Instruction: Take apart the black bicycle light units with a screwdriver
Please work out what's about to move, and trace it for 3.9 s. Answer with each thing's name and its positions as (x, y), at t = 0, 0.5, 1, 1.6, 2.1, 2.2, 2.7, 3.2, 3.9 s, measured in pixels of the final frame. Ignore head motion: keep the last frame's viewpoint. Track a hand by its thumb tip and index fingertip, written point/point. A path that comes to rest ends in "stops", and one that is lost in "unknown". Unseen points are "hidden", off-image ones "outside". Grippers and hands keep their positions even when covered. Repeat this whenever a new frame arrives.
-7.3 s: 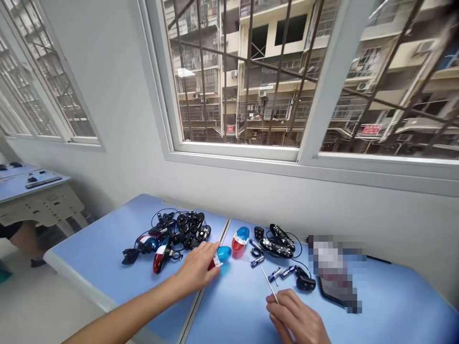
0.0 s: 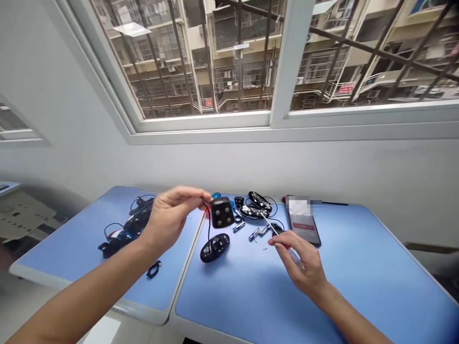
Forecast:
small screwdriver with clear red handle: (278, 236) (272, 241) (269, 242) (274, 241) (271, 240) (270, 240) (269, 242) (267, 241) (261, 235)
black bicycle light with red-blue cover and wired button: (215, 247) (225, 251) (236, 252) (233, 241) (234, 243) (235, 244) stops
left hand: (204, 196)/(201, 194) (243, 310)/(261, 315) (241, 268)/(238, 240) (227, 231)/(237, 234) (232, 254)/(237, 235) (231, 253)/(237, 237) (232, 254)/(241, 238) (234, 253)/(243, 238) (234, 251)/(243, 238)
right hand: (279, 244)/(271, 245) (273, 246)/(266, 248) (269, 249)/(264, 248) (275, 239)/(270, 241) (272, 242)/(265, 238) (275, 241)/(267, 239) (274, 242)/(268, 246) (270, 238)/(267, 247) (258, 228)/(264, 234)

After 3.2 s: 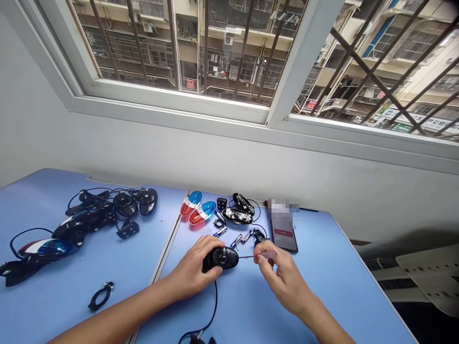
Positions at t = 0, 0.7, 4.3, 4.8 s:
small screwdriver with clear red handle: (257, 256) (250, 248) hidden (256, 245)
right hand: (260, 254)/(256, 263) (247, 240)/(252, 247) unknown

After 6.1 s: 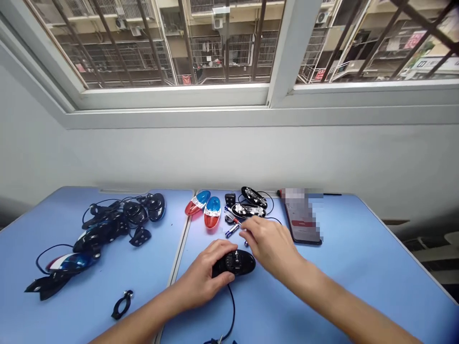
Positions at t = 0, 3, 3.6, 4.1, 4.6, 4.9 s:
small screwdriver with clear red handle: (238, 223) outside outside (343, 321) (282, 244) (276, 259)
left hand: (230, 275)/(242, 251) (241, 274)/(244, 252) (241, 272)/(242, 255) (230, 279)/(244, 254) (228, 270)/(239, 245) (229, 270)/(239, 246)
right hand: (242, 231)/(240, 231) (257, 250)/(248, 249) outside (345, 306)/(352, 332) (284, 248)/(276, 256) (277, 255)/(278, 271)

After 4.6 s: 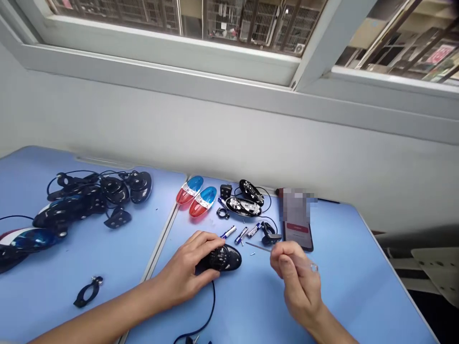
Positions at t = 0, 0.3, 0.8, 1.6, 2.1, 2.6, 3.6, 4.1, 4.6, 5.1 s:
small screwdriver with clear red handle: (278, 252) (270, 269) (267, 264) (267, 253) (268, 264) (270, 267) (271, 259) (269, 262) (268, 269) (268, 263)
left hand: (212, 266)/(229, 244) (213, 267)/(229, 244) (214, 269)/(230, 245) (217, 269)/(233, 245) (217, 271)/(235, 248) stops
right hand: (281, 257)/(269, 263) (272, 264)/(271, 283) (270, 261)/(268, 278) (263, 249)/(268, 252) (273, 259)/(269, 267) (279, 265)/(271, 263) (276, 253)/(272, 243) (276, 260)/(272, 240) (273, 273)/(264, 262) (272, 262)/(271, 249)

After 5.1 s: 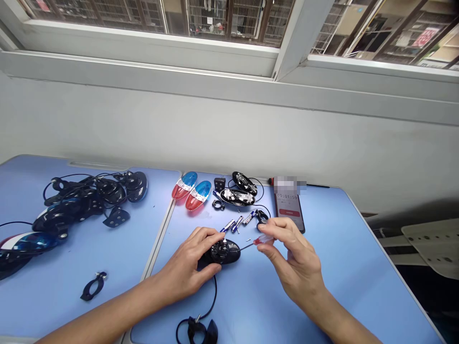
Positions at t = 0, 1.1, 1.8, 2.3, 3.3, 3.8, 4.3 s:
small screwdriver with clear red handle: (258, 242) (259, 241) (258, 241) (258, 237) (265, 235) (278, 243) (273, 244)
black bicycle light with red-blue cover and wired button: (221, 252) (221, 252) (221, 252) (221, 252) (215, 236) (216, 232) (212, 226)
left hand: (215, 261)/(228, 236) (214, 260)/(229, 236) (214, 260)/(229, 236) (214, 260)/(229, 237) (214, 252)/(228, 244) (213, 251)/(227, 244) (211, 241)/(224, 236)
right hand: (263, 241)/(260, 228) (267, 239)/(262, 222) (266, 238)/(263, 220) (265, 237)/(264, 219) (267, 231)/(262, 220) (276, 236)/(273, 228) (273, 235)/(267, 226)

